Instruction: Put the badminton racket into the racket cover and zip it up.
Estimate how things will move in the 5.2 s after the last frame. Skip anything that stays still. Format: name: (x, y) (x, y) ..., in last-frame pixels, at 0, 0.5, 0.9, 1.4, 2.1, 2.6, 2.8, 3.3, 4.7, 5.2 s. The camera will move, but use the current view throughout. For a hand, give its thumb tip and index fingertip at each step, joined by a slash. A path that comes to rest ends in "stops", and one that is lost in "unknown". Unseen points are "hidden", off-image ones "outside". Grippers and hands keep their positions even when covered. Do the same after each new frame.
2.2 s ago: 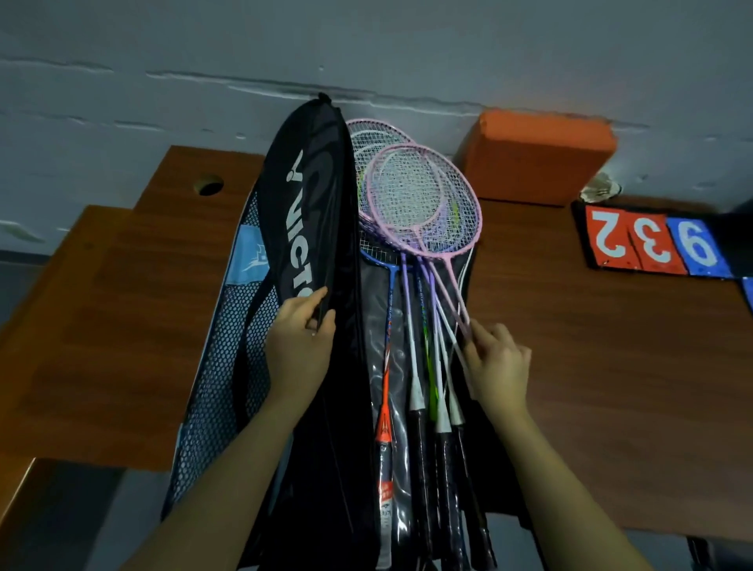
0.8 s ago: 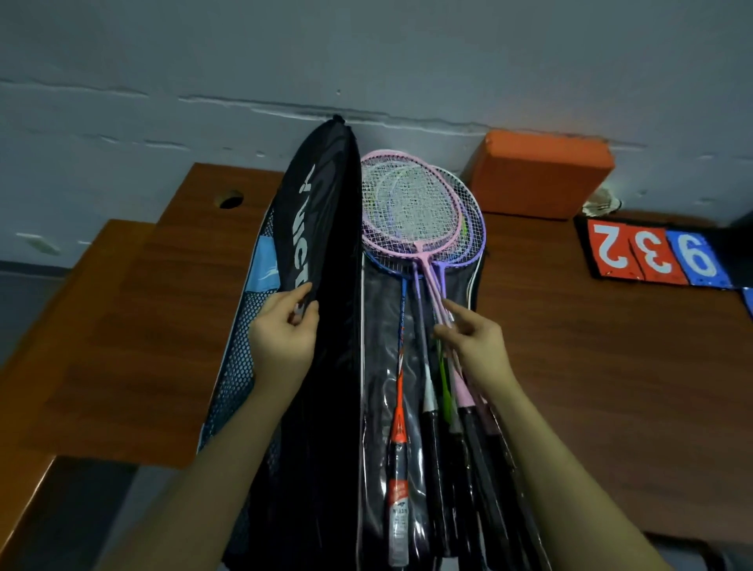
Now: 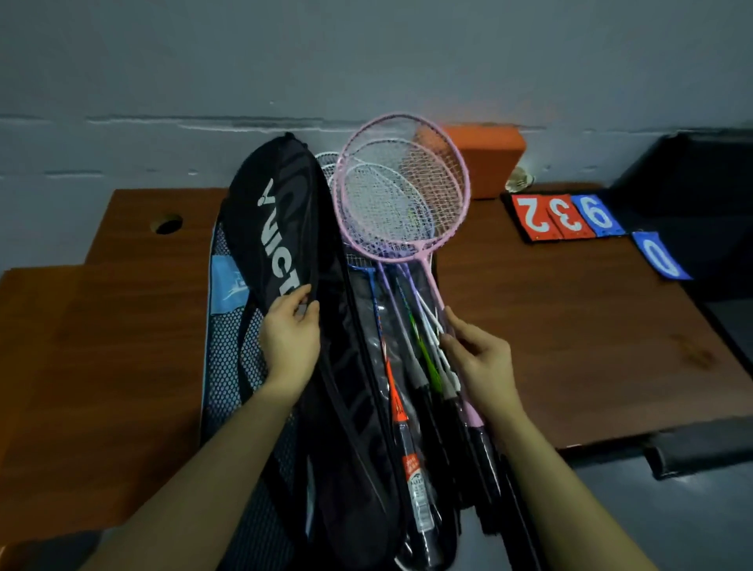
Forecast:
black Victor racket cover: (315, 324) (320, 321) (323, 332) (288, 340) (259, 336) (269, 365) (271, 375) (265, 392) (221, 421) (240, 402)
pair of pink badminton rackets: (441, 306) (434, 341) (391, 349) (323, 329) (299, 337) (299, 359) (303, 372) (294, 371) hidden hidden
left hand: (313, 300)/(305, 281) (312, 290)/(301, 271) (334, 312)/(324, 287) (287, 333)/(280, 307) (274, 337)/(270, 312) (321, 496)/(286, 445) (318, 524)/(274, 484) (276, 539)/(267, 494) (213, 549)/(199, 506) (269, 547)/(283, 495)
right hand: (445, 338)/(447, 311) (444, 377)/(440, 350) (411, 387)/(406, 356) (329, 362)/(324, 322) (324, 375)/(325, 346) (352, 535)/(349, 456) outside/(348, 489) (343, 548)/(337, 497) (260, 540)/(257, 496) (296, 536)/(310, 491)

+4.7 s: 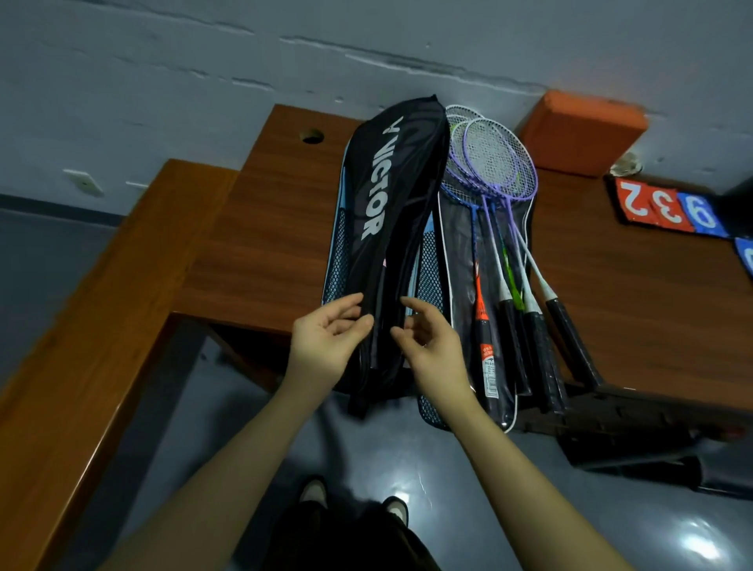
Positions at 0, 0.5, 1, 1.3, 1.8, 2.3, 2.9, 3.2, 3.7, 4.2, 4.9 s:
black Victor racket cover: (391, 235) (392, 240) (396, 230) (399, 225) (389, 199) (363, 191) (350, 203) (355, 208) (345, 203) (348, 195) (352, 192)
pair of pink badminton rackets: hidden hidden hidden hidden hidden (361, 152) (348, 196) (349, 200) (345, 203) (346, 201) hidden
left hand: (368, 317)/(362, 291) (390, 347)/(403, 319) (392, 256)/(395, 234) (406, 189)/(406, 174) (404, 132)/(401, 120) (364, 121)/(364, 108) (346, 126)/(334, 104) (342, 131)/(341, 113) (340, 138)/(339, 114) (325, 83)/(329, 56) (350, 67)/(360, 73)
right hand: (394, 329)/(398, 300) (413, 342)/(426, 318) (421, 256)/(435, 240) (427, 194)/(445, 185) (407, 173)/(412, 158) (360, 155)/(366, 146) (366, 138)/(370, 126) (364, 126)/(368, 120) (349, 73)/(352, 67) (357, 77)/(354, 77) (374, 97)/(371, 95)

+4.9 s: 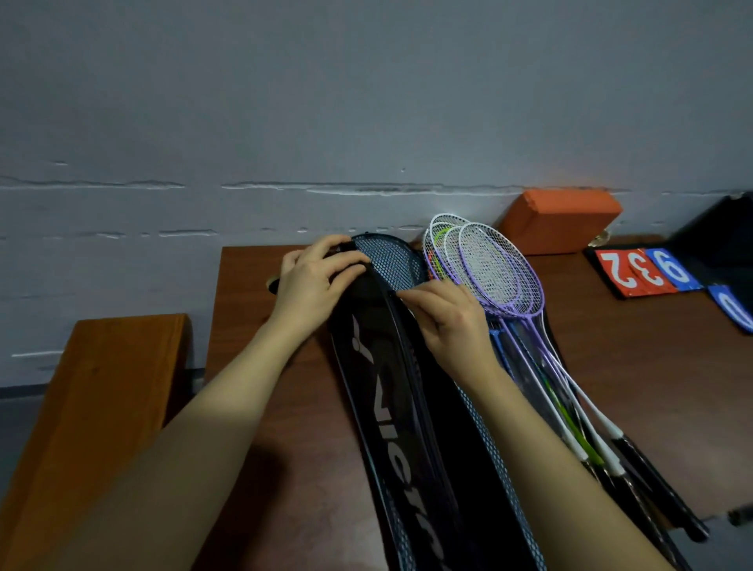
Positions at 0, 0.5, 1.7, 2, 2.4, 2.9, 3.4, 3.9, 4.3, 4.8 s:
black Victor racket cover: (418, 441) (441, 454) (466, 484) (464, 483) (479, 486) (496, 520) (491, 488) (520, 507) (563, 499) (630, 523)
left hand: (364, 263)/(369, 257) (377, 258)/(380, 247) (457, 434)/(469, 413) (470, 415)/(473, 403) (477, 410)/(486, 384) (514, 499)/(523, 487) (503, 451)/(507, 435) (556, 520)/(556, 501) (600, 502)/(611, 483) (709, 541)/(698, 516)
right hand: (409, 302)/(399, 293) (461, 362)/(454, 351) (509, 455)/(491, 445) (508, 473)/(502, 467) (561, 549)/(553, 546) (544, 531)/(535, 527) outside outside outside outside

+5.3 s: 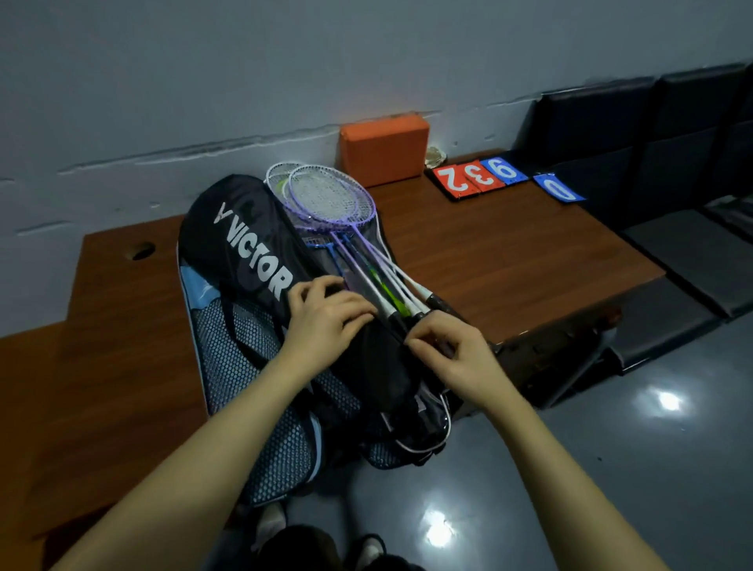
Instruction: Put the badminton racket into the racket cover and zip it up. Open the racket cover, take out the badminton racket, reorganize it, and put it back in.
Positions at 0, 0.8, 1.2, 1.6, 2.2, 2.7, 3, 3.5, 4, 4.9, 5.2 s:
black Victor racket cover: (304, 294) (276, 308) (280, 309) (276, 320) (136, 334) (110, 373) (124, 373) stops
blue mesh racket cover: (235, 347) (235, 347) (235, 347) (235, 347) (235, 347) (235, 347) (235, 347) (235, 347) (228, 315) (236, 323) (213, 319)
left hand: (371, 312)/(374, 309) (299, 363)/(275, 343) (294, 355)/(275, 337) (277, 347)/(256, 326) (101, 350)/(97, 321) (85, 404)/(63, 376) (103, 430)/(88, 407) (155, 385)/(162, 372) (252, 332)/(253, 334) (234, 295)/(230, 281) (184, 306)/(179, 285)
right hand: (410, 338)/(407, 342) (319, 344)/(320, 309) (312, 335)/(306, 305) (313, 327)/(310, 299) (152, 342)/(162, 307) (126, 374)/(134, 346) (150, 395)/(156, 368) (208, 353)/(212, 337) (278, 335)/(278, 326) (279, 320)/(291, 301) (252, 319)/(246, 302)

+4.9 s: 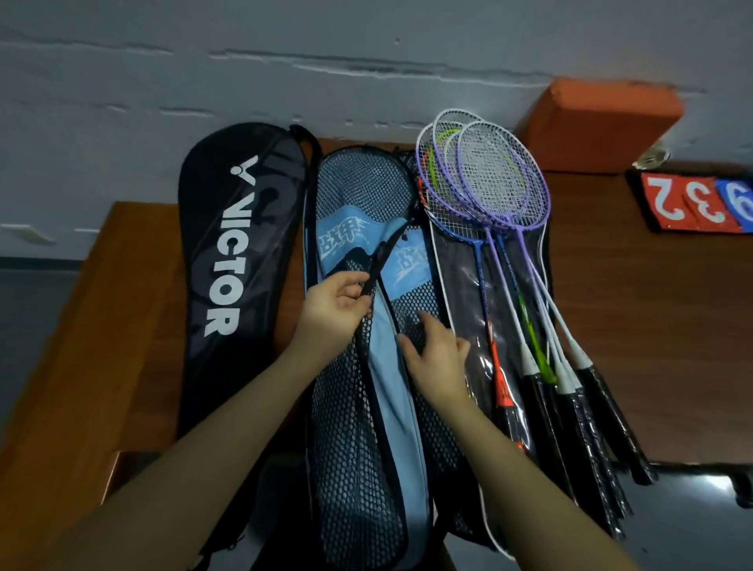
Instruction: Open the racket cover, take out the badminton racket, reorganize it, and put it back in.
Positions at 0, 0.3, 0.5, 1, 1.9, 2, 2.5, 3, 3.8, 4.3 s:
blue mesh racket cover: (362, 336) (349, 338) (347, 343) (343, 364) (373, 335) (374, 334) (388, 318) (400, 315) (417, 313) (405, 306)
left hand: (367, 297)/(367, 275) (316, 302)/(317, 274) (295, 297)/(301, 272) (311, 315)/(311, 276) (349, 289)/(344, 248) (345, 281)/(341, 242) (377, 288)/(370, 253) (425, 291)/(408, 256) (454, 275)/(432, 247) (418, 285)/(408, 250)
right hand: (400, 331)/(418, 309) (377, 329)/(375, 304) (376, 312)/(369, 279) (380, 325)/(369, 298) (369, 271)/(361, 242) (379, 268)/(369, 240) (429, 296)/(430, 275) (533, 312)/(540, 288) (548, 290)/(543, 265) (536, 295)/(533, 261)

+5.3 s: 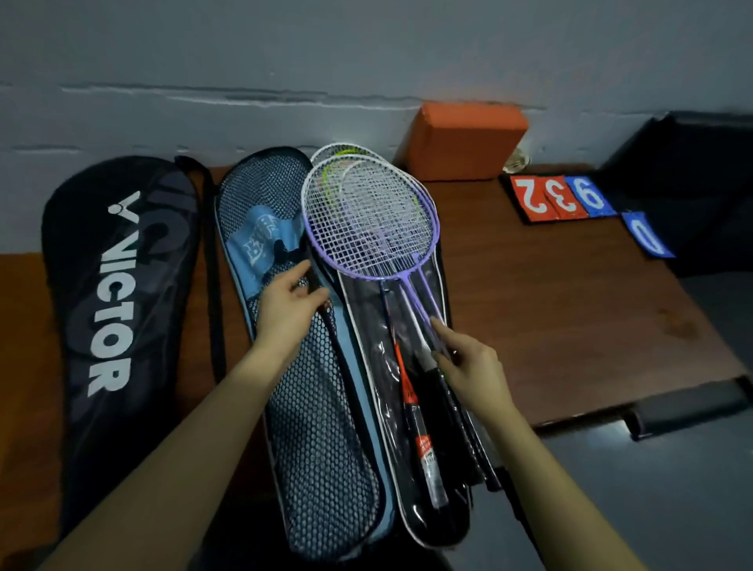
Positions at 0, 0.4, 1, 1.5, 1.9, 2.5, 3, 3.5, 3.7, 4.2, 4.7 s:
blue mesh racket cover: (304, 341) (298, 340) (286, 349) (255, 352) (246, 343) (257, 351) (263, 386) (245, 409) (237, 406) (237, 400) (225, 426)
pair of purple and white rackets: (429, 324) (420, 403) (377, 418) (317, 364) (297, 341) (307, 390) (319, 432) (270, 443) (263, 426) (266, 406) (218, 434)
left hand: (330, 287)/(309, 256) (323, 290)/(290, 250) (313, 391)/(300, 350) (263, 379)/(264, 350) (245, 381)/(249, 353) (327, 503)/(285, 448) (297, 541)/(299, 500) (275, 569)/(269, 522) (264, 564)/(260, 520) (270, 569)/(266, 526) outside/(241, 551)
right hand: (435, 354)/(430, 316) (437, 430)/(424, 390) (384, 433)/(378, 395) (338, 380)/(323, 348) (309, 359)/(308, 326) (372, 494)/(367, 455) outside/(394, 532) outside/(303, 510) outside/(303, 507) (329, 546)/(343, 485) outside/(297, 519)

